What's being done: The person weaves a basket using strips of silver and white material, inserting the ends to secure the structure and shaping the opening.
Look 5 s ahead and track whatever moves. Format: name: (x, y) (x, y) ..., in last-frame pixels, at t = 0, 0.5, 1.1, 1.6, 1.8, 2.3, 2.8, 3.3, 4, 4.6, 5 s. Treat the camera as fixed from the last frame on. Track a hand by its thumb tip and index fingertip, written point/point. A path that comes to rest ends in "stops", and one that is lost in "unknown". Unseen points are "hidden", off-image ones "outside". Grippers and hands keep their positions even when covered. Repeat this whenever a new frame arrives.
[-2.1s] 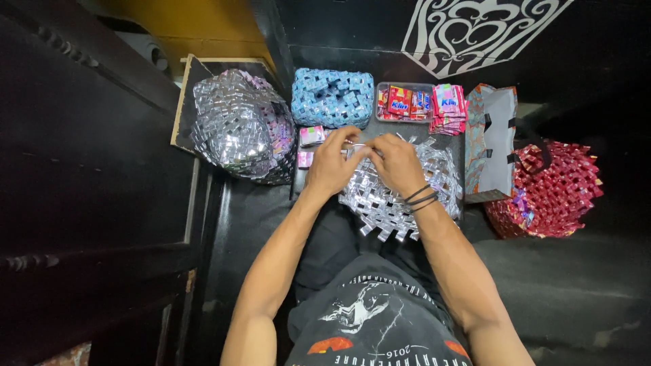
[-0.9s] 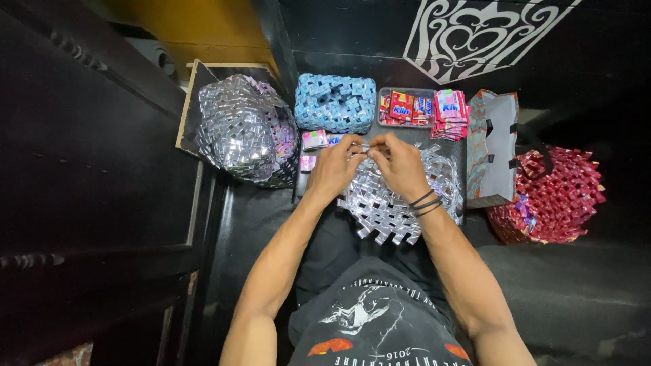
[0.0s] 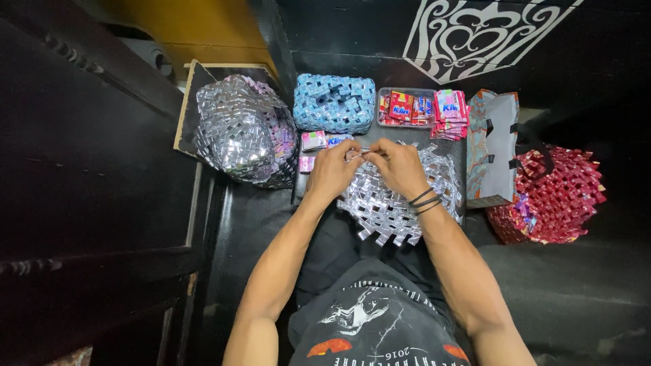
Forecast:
unfinished silver woven basket: (399, 193) (403, 194) (398, 187) (393, 193) (384, 210) stops
left hand: (359, 162)/(358, 152) (365, 160)/(361, 158) (361, 147)/(363, 141) (355, 154)/(354, 148) (349, 161)/(349, 158) (353, 170)/(352, 166) stops
right hand: (371, 156)/(371, 155) (371, 153)/(375, 149) (390, 190)/(388, 185) (388, 167)/(383, 168) (394, 159)/(388, 156) (380, 158)/(372, 154) (370, 159)/(365, 140) (369, 160)/(365, 144) (369, 164)/(366, 152) (373, 163)/(374, 161) (377, 155)/(380, 153)

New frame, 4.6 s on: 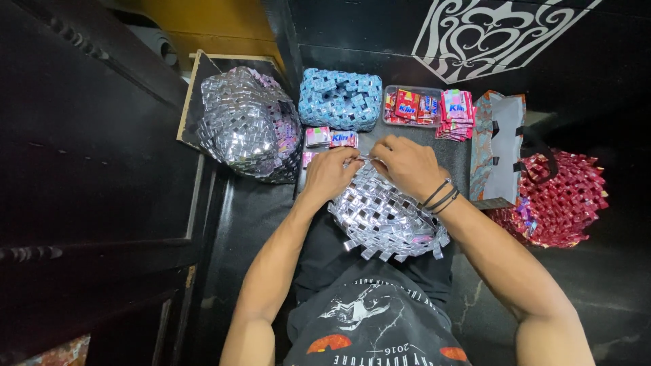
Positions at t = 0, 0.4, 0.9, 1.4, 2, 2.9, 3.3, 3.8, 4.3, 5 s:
right hand: (378, 160)/(379, 158) (382, 152)/(385, 150) (367, 158)/(365, 145) (364, 161)/(363, 143) (364, 163)/(367, 150) (369, 166)/(368, 162) (370, 164)/(367, 165) (376, 157)/(371, 157) stops

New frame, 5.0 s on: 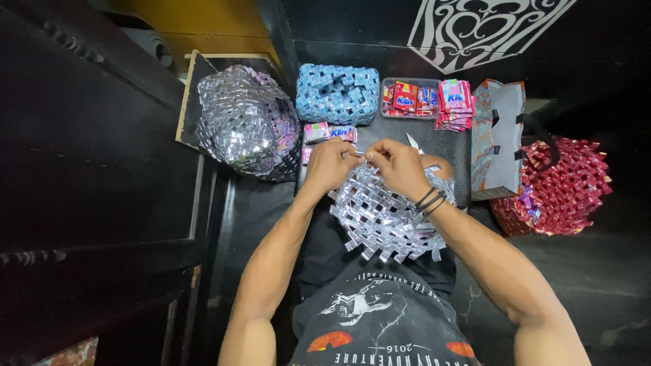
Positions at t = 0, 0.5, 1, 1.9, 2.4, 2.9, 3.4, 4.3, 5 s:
right hand: (371, 155)/(371, 156) (370, 158)/(367, 154) (371, 161)/(369, 148) (365, 167)/(369, 154) stops

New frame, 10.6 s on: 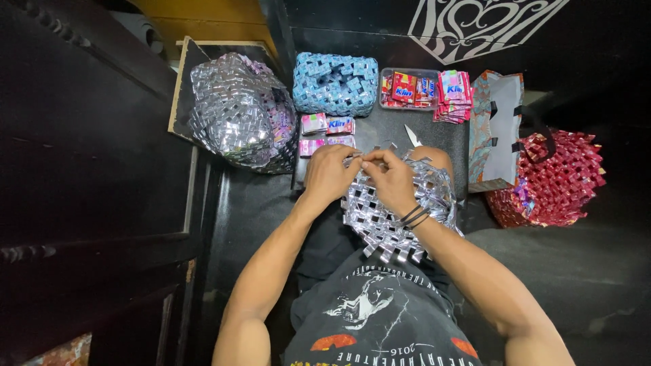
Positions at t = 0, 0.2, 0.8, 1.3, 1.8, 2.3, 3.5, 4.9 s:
right hand: (366, 165)/(367, 160) (364, 164)/(369, 156) (365, 166)/(367, 159) (363, 166)/(358, 160) (363, 166)/(358, 162) (362, 168)/(361, 167) (364, 168)/(366, 164) (366, 152)/(372, 154)

